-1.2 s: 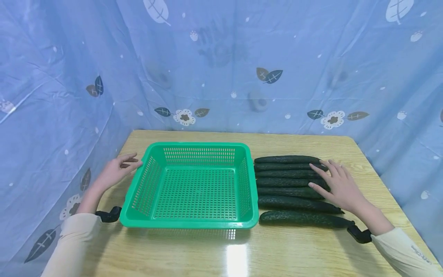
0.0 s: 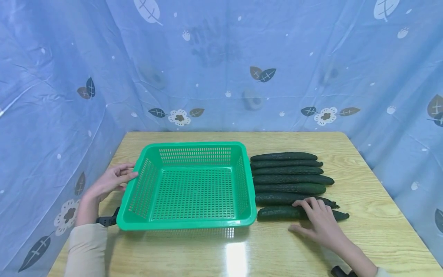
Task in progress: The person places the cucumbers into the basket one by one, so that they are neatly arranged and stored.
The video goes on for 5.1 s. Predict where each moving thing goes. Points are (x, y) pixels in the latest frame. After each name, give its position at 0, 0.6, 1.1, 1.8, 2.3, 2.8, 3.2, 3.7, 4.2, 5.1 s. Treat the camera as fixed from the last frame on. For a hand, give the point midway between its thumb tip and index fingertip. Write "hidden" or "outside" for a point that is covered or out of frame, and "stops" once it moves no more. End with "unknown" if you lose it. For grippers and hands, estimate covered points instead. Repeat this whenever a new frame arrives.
dark green cucumber: (302, 213) (302, 215) (303, 217) (310, 192) (299, 178) (281, 170) (268, 163) (248, 159) (231, 153) (206, 156)
right hand: (293, 219) (294, 218) (292, 218) (302, 193) (290, 180) (271, 170) (255, 164) (236, 159) (220, 152) (195, 156)

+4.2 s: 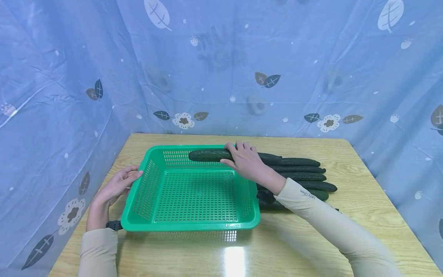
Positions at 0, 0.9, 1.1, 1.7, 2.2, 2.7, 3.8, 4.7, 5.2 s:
dark green cucumber: (235, 156) (209, 159) (208, 160) (202, 167) (204, 170) stops
right hand: (223, 156) (199, 159) (198, 160) (192, 165) (194, 169) (195, 169) (211, 165) (245, 168) (262, 174)

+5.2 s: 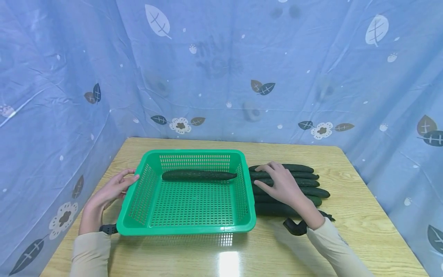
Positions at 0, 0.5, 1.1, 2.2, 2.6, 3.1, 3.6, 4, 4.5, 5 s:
dark green cucumber: (289, 210) (289, 210) (289, 210) (292, 210) (292, 203) (298, 197) (299, 187) (292, 177) (272, 170) (248, 165)
right hand: (257, 178) (269, 188) (276, 208) (280, 211) (285, 204) (289, 195) (286, 185) (278, 175) (256, 169) (232, 164)

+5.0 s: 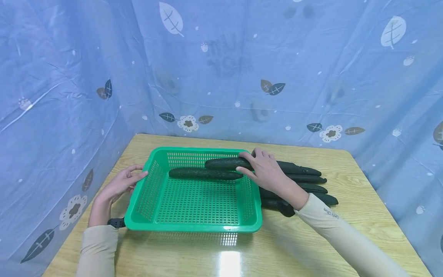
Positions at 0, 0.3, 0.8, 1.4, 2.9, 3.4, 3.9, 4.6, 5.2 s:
dark green cucumber: (256, 165) (239, 164) (218, 167) (207, 173) (204, 184) stops
right hand: (239, 164) (224, 163) (202, 165) (191, 171) (196, 182) (206, 177) (222, 169) (250, 172) (271, 180)

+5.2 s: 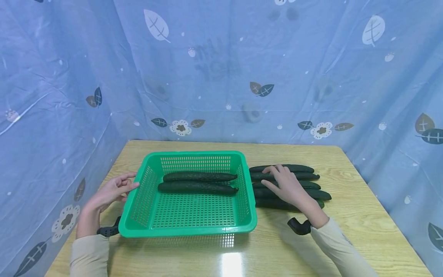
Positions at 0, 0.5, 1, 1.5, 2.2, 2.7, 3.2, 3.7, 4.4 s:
dark green cucumber: (286, 203) (286, 203) (286, 203) (286, 203) (288, 203) (291, 195) (293, 186) (292, 178) (270, 170)
right hand: (264, 179) (278, 186) (286, 197) (288, 206) (288, 206) (291, 199) (296, 189) (293, 180) (269, 171)

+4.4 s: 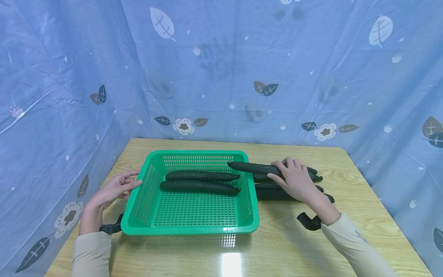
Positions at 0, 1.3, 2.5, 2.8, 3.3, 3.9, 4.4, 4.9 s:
dark green cucumber: (273, 171) (218, 170) (197, 185) (196, 188) (196, 197) stops
right hand: (272, 171) (219, 170) (195, 187) (196, 191) (199, 196) (205, 193) (213, 187) (225, 181)

